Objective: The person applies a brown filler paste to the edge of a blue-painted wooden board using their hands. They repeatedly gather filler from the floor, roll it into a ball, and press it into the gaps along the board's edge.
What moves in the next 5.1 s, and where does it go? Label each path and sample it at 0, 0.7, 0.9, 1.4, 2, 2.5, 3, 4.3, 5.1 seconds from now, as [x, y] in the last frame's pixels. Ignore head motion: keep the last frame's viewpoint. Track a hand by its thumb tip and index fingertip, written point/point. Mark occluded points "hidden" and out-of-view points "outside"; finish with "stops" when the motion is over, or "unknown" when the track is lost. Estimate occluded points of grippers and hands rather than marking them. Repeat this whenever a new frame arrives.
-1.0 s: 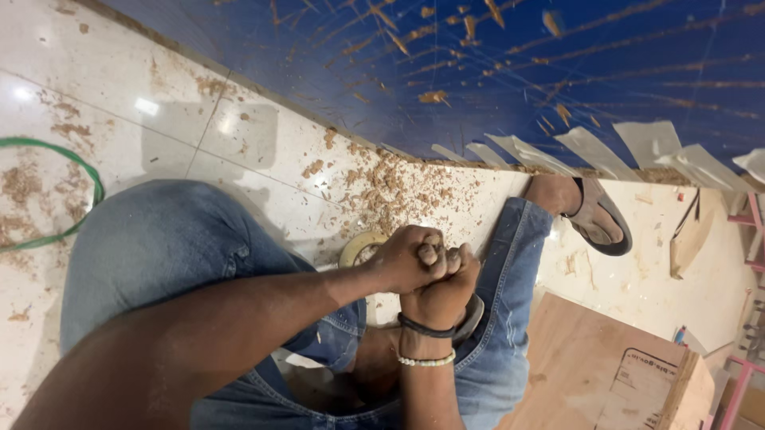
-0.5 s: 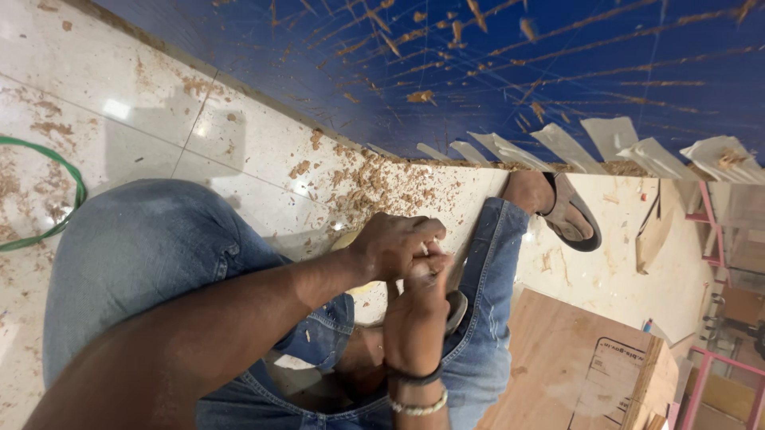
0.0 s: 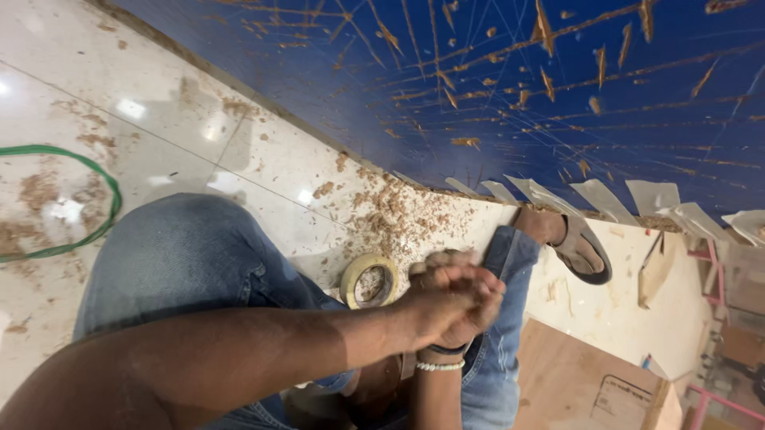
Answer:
left hand: [488, 288]/[495, 279] [460, 269]/[466, 226] [456, 238]/[453, 231] [438, 222]/[454, 229] [450, 286]/[449, 314] [451, 306]/[458, 288] [464, 312]/[445, 290] [439, 270]/[423, 254] [458, 269]/[446, 269]
right hand: [476, 292]/[461, 265] [438, 297]/[443, 263] [449, 271]/[431, 235] [425, 317]/[439, 262] [391, 307]/[400, 281] [470, 279]/[458, 284] [446, 280]/[449, 251] [391, 254]/[396, 235] [439, 286]/[437, 246]

